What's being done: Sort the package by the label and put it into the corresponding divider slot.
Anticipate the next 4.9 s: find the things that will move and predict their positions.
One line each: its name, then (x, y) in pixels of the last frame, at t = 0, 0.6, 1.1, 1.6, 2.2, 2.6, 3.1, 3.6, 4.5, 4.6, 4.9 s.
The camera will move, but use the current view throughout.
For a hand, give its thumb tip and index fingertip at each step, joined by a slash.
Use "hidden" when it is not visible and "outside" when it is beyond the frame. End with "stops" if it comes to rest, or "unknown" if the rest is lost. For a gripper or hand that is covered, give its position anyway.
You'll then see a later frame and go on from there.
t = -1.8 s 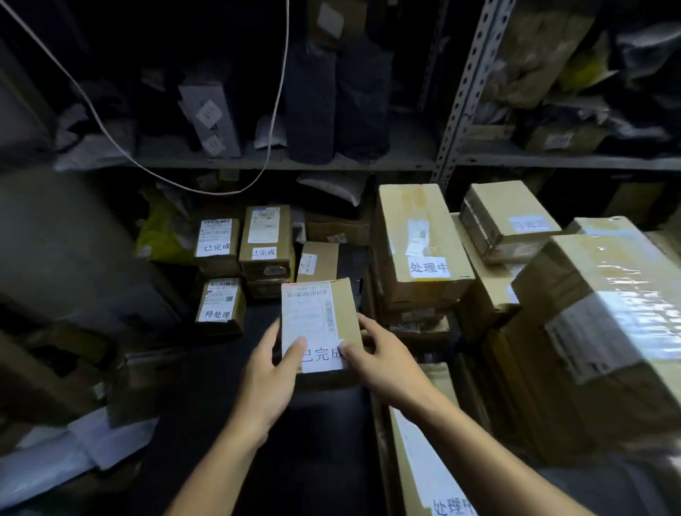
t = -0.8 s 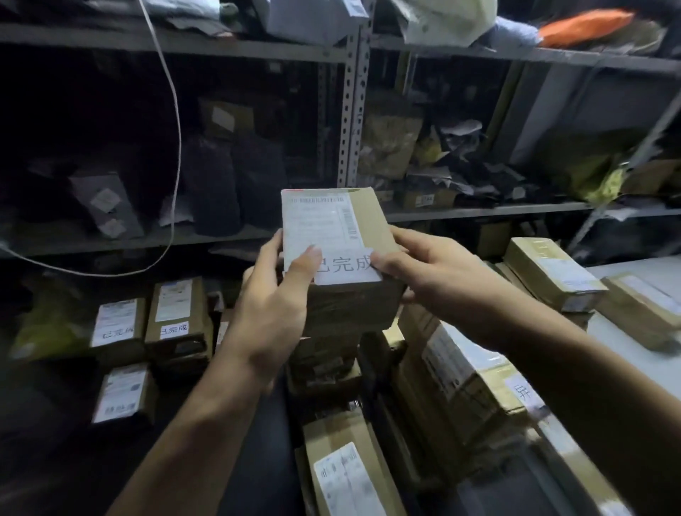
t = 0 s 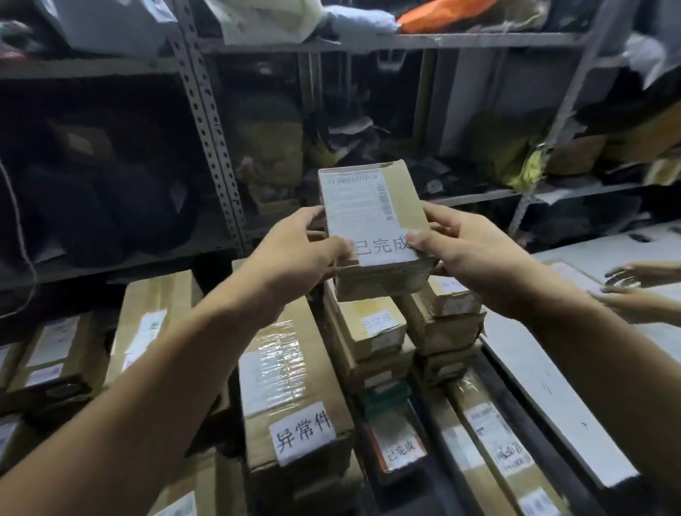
cardboard box with large white 已完成 label: (375, 223) (418, 285) (451, 362) (441, 495) outside (423, 515) outside hidden hidden hidden hidden
left hand: (348, 244)/(344, 215) (424, 316)/(424, 274) (471, 401)/(432, 334) outside/(416, 478) outside outside/(416, 513) (425, 511)/(391, 500) (498, 388)/(469, 343) outside outside outside
right hand: (405, 232)/(391, 211) (464, 295)/(450, 269) (509, 394)/(493, 353) outside/(471, 473) outside/(460, 503) outside/(454, 501) (444, 508)/(446, 491) (463, 380)/(446, 345) outside outside outside

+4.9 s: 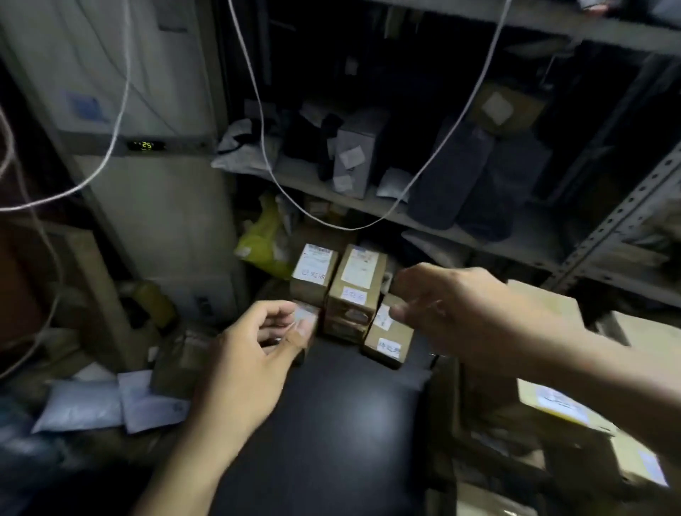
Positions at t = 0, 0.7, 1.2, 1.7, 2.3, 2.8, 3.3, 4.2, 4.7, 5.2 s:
small box with barcode label marked 待处理: (302, 322) (302, 322) (291, 353) (335, 358) outside outside outside outside outside outside
left hand: (308, 326)/(302, 311) (270, 320)/(263, 318) (279, 363)/(275, 349) (322, 382)/(312, 366) outside outside outside outside outside outside
right hand: (387, 308)/(389, 280) (302, 329)/(310, 333) (296, 359)/(302, 361) (354, 376)/(353, 375) outside outside outside outside outside outside

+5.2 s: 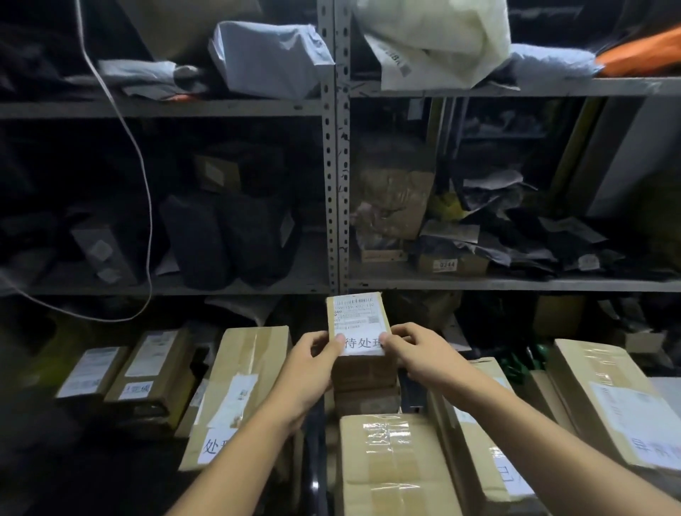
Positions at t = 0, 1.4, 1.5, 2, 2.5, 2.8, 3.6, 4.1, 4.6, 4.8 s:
已完成 cardboard box with blue-cornered shipping label: (149, 370) (149, 370) (149, 370) (154, 370) (103, 406) (29, 458) (318, 396) outside outside outside
left hand: (341, 334)/(336, 331) (28, 408)/(39, 400) (57, 408)/(65, 403) (110, 406)/(112, 399) (66, 436)/(53, 442) outside outside/(184, 427) outside outside outside
right hand: (379, 332)/(381, 331) (86, 381)/(122, 364) (110, 388)/(141, 375) (149, 377)/(165, 378) (94, 418)/(113, 419) (14, 492)/(54, 479) outside/(367, 425) outside outside outside

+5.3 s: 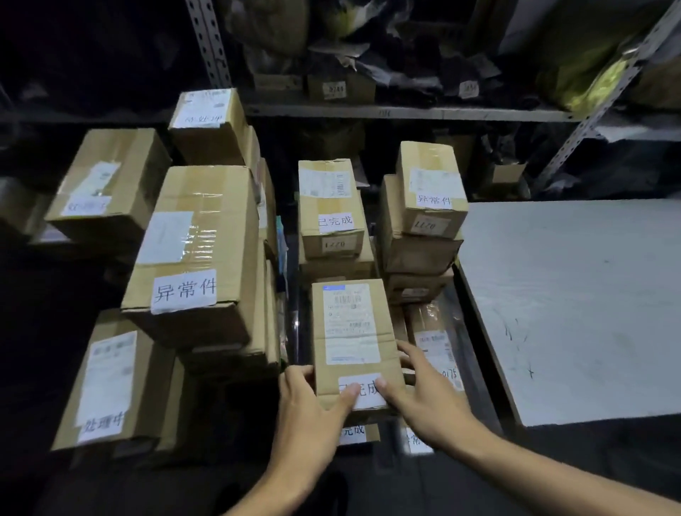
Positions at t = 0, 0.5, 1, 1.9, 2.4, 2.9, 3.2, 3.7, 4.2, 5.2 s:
已完成 cardboard box with blue-cornered shipping label: (354, 343) (344, 346) (343, 350) (337, 353) stops
left hand: (358, 385)/(320, 368) (347, 385)/(317, 372) (344, 385)/(312, 372) (346, 286)/(316, 248) outside outside outside outside outside outside
right hand: (374, 376)/(386, 337) (360, 375)/(372, 343) (357, 380)/(371, 349) (355, 265)/(364, 211) outside outside outside outside outside outside

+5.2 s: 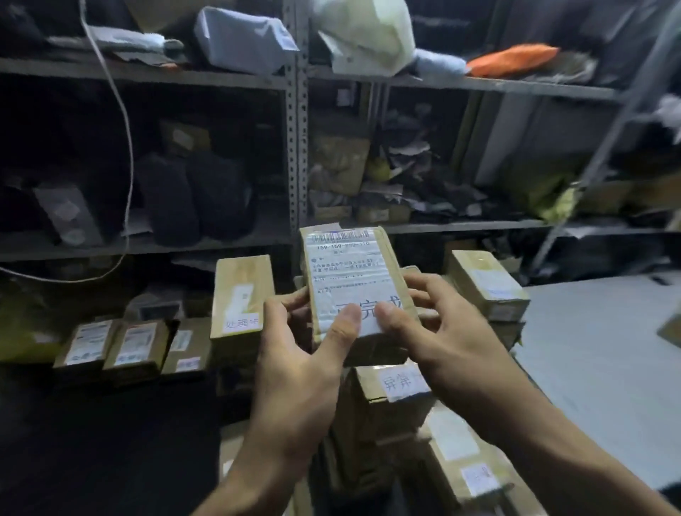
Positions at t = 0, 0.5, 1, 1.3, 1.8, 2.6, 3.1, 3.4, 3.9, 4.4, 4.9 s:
small box with white barcode label marked 已完成: (354, 287) (528, 312) (483, 387) (460, 393) (463, 391) (462, 409) stops
flat brown box with small 待处理 sticker: (188, 348) (188, 348) (188, 348) (188, 348) (188, 348) (188, 348) (188, 348) (188, 348) (189, 340) (193, 346) (145, 328)
left hand: (361, 311)/(326, 290) (538, 323)/(500, 305) (491, 402)/(473, 392) (464, 409)/(442, 398) (466, 402)/(438, 386) (312, 262)/(310, 249) (76, 307)/(80, 303) (136, 358)/(141, 356) (171, 380)/(165, 371) (180, 372)/(175, 376) (132, 358)/(114, 365)
right hand: (380, 301)/(384, 276) (549, 321)/(546, 300) (500, 399)/(495, 380) (477, 405)/(479, 384) (480, 393)/(479, 369) (355, 275)/(341, 244) (115, 284)/(131, 271) (159, 344)/(175, 338) (195, 358)/(204, 355) (200, 355)/(215, 357) (165, 347)/(176, 340)

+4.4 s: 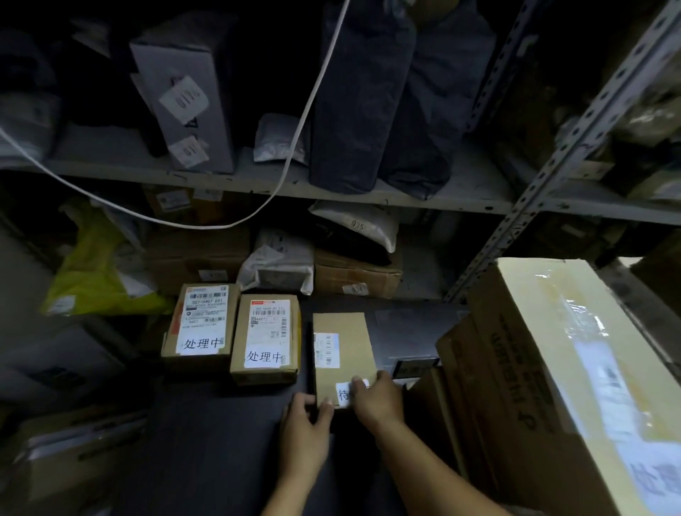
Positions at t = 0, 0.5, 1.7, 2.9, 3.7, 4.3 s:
flat brown box with small 待处理 sticker: (344, 359) (335, 374) hidden hidden hidden hidden
left hand: (329, 400)/(323, 406) (317, 433)/(289, 450) unknown
right hand: (356, 377)/(370, 377) (371, 417)/(378, 397) unknown

